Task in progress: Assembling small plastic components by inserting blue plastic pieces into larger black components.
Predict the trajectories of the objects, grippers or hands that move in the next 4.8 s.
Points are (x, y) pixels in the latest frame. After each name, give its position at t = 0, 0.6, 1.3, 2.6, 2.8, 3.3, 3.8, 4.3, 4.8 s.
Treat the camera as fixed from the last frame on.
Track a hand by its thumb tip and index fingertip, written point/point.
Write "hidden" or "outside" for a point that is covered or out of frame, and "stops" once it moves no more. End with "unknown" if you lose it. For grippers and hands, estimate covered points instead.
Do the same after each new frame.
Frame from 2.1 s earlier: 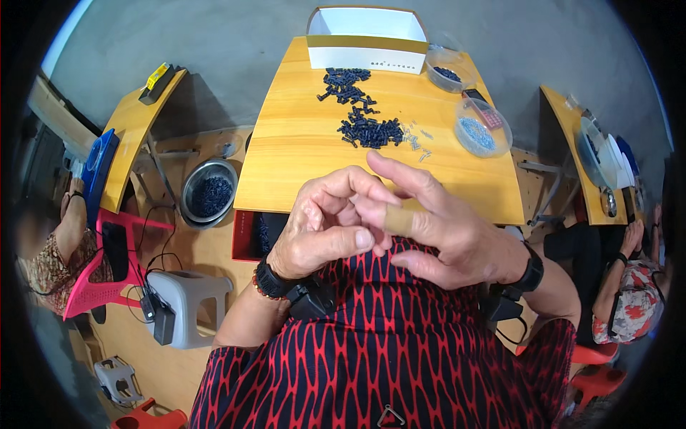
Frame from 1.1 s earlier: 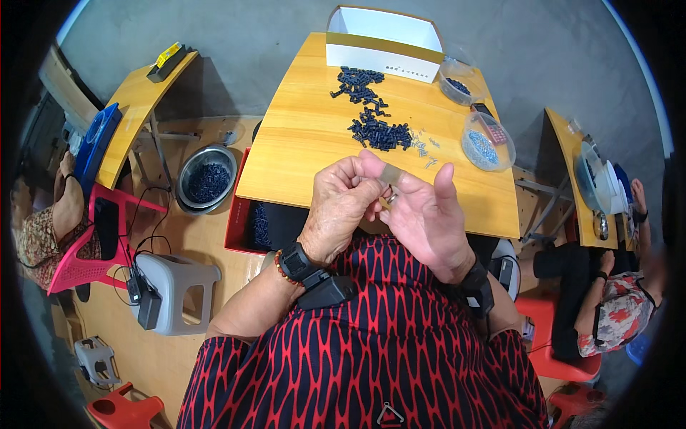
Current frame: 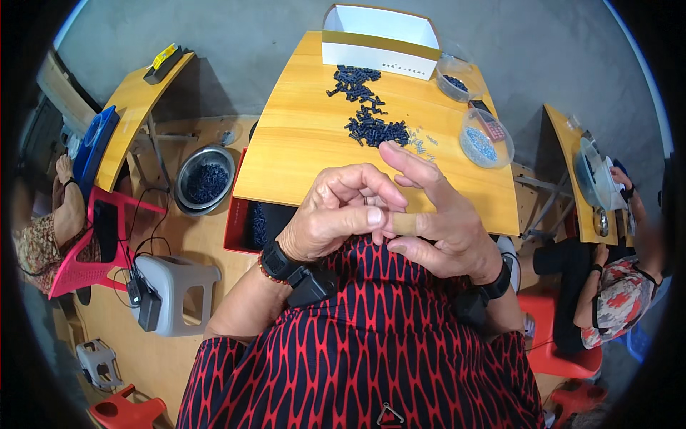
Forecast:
left hand: (375, 211)/(393, 204) (393, 225)/(386, 220) (396, 229)/(394, 224) (394, 208)/(391, 208) (405, 220)/(395, 211) (408, 228)/(395, 217) (409, 220)/(396, 208) (404, 226)/(397, 222) (403, 223)/(404, 218)
right hand: (393, 246)/(382, 225) (395, 241)/(407, 226) (399, 255)/(413, 235) (404, 252)/(407, 231) (403, 248)/(416, 232) (401, 241)/(416, 228) (395, 239)/(392, 209) (398, 240)/(390, 210) (398, 239)/(384, 205)

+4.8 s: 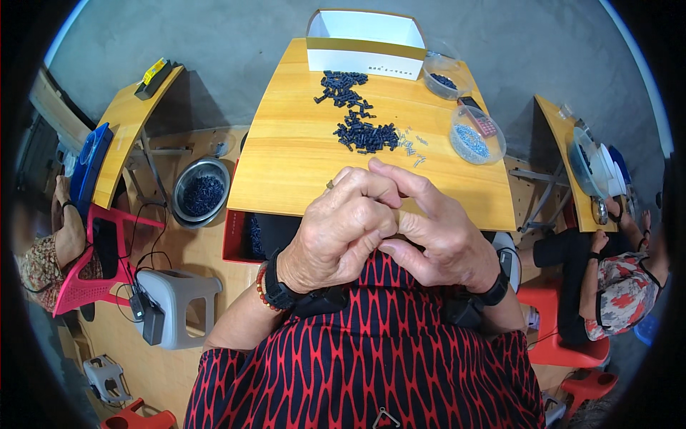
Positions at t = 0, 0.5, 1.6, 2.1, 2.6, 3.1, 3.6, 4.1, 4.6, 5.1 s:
left hand: (392, 227)/(392, 223) (392, 227)/(370, 197) (386, 233)/(379, 204) (393, 253)/(387, 210) (397, 261)/(392, 228) (378, 240)/(394, 216) (378, 191)/(388, 185) (366, 178)/(369, 180) (367, 180)/(367, 184) (371, 186)/(384, 175)
right hand: (389, 243)/(372, 211) (390, 232)/(372, 205) (397, 231)/(386, 216) (406, 238)/(382, 222) (405, 249)/(389, 233) (403, 259)/(372, 225) (446, 201)/(366, 155) (454, 159)/(360, 158) (438, 171)/(356, 161) (375, 233)/(369, 160)

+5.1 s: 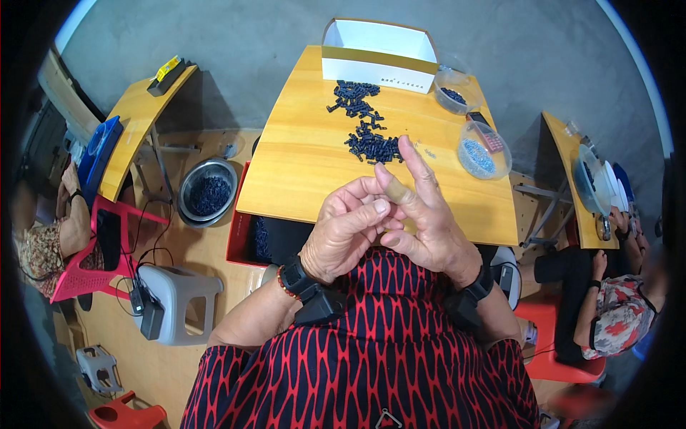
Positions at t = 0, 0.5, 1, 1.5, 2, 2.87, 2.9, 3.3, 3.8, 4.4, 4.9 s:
left hand: (380, 196)/(393, 186) (384, 206)/(389, 197) (382, 208)/(384, 202) (384, 215)/(383, 202) (382, 210)/(383, 207) (384, 222)/(387, 199) (384, 224)/(387, 201) (372, 231)/(378, 195) (376, 250)/(384, 213) (382, 244)/(389, 231) (391, 228)/(397, 220)
right hand: (382, 242)/(379, 171) (372, 253)/(369, 182) (378, 279)/(369, 191) (374, 265)/(368, 192) (380, 274)/(372, 196) (390, 244)/(376, 205) (391, 242)/(377, 206) (391, 235)/(374, 210) (403, 241)/(372, 225) (397, 272)/(381, 236) (409, 287)/(382, 228)

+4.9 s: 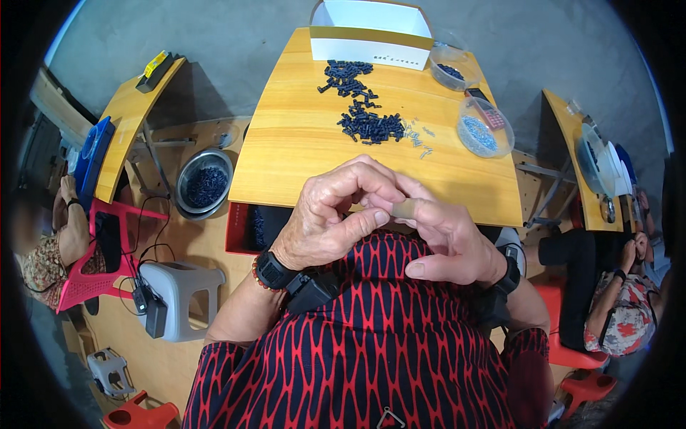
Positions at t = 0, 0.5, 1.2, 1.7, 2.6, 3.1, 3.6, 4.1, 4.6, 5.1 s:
left hand: (388, 212)/(394, 203) (381, 199)/(389, 191) (390, 203)/(387, 191) (381, 186)/(381, 197) (391, 195)/(388, 192) (385, 190)/(394, 184) (396, 206)/(393, 186) (386, 195)/(392, 175) (380, 189)/(373, 183) (387, 189)/(379, 186)
right hand: (409, 275)/(379, 212) (420, 263)/(375, 199) (418, 250)/(366, 195) (428, 241)/(368, 199) (462, 193)/(364, 198) (462, 185)/(366, 197) unknown

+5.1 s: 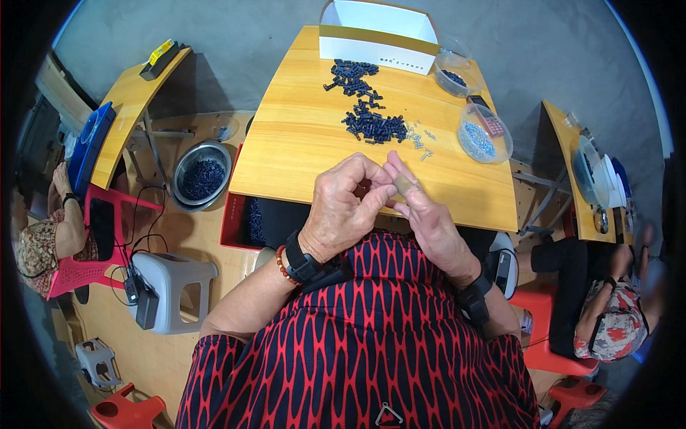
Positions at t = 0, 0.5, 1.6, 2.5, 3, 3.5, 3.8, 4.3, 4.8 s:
left hand: (389, 187)/(382, 184) (392, 187)/(384, 188) (380, 180)/(378, 172) (379, 184)/(374, 184) (376, 179)/(369, 177) (373, 176)/(370, 172) (390, 180)/(390, 171) (386, 174)/(381, 176) (387, 174)/(380, 174)
right hand: (439, 211)/(387, 166) (418, 232)/(388, 166) (385, 227)/(383, 170) (397, 214)/(384, 165) (388, 219)/(382, 173) (409, 222)/(398, 156) (454, 189)/(388, 158) (456, 182)/(382, 158) (455, 183)/(378, 162)

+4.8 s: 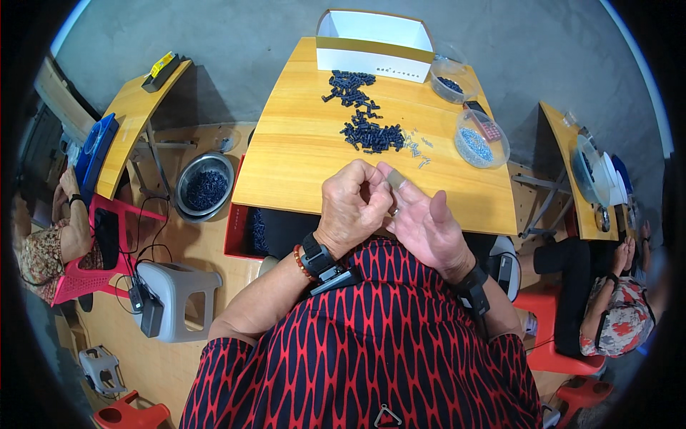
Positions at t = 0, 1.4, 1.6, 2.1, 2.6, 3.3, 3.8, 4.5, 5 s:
left hand: (384, 182)/(378, 182) (390, 193)/(394, 169) (393, 194)/(395, 170) (378, 195)/(385, 181) (388, 206)/(393, 207) (362, 173)/(358, 177) (386, 207)/(389, 213) (392, 205)/(398, 196) (380, 187)/(385, 200)
right hand: (450, 188)/(376, 170) (474, 171)/(381, 176) (467, 171)/(376, 180) (448, 188)/(368, 186) (425, 226)/(367, 214) (383, 261)/(370, 204) (382, 243)/(372, 216) (382, 247)/(374, 215) (381, 246)/(371, 225)

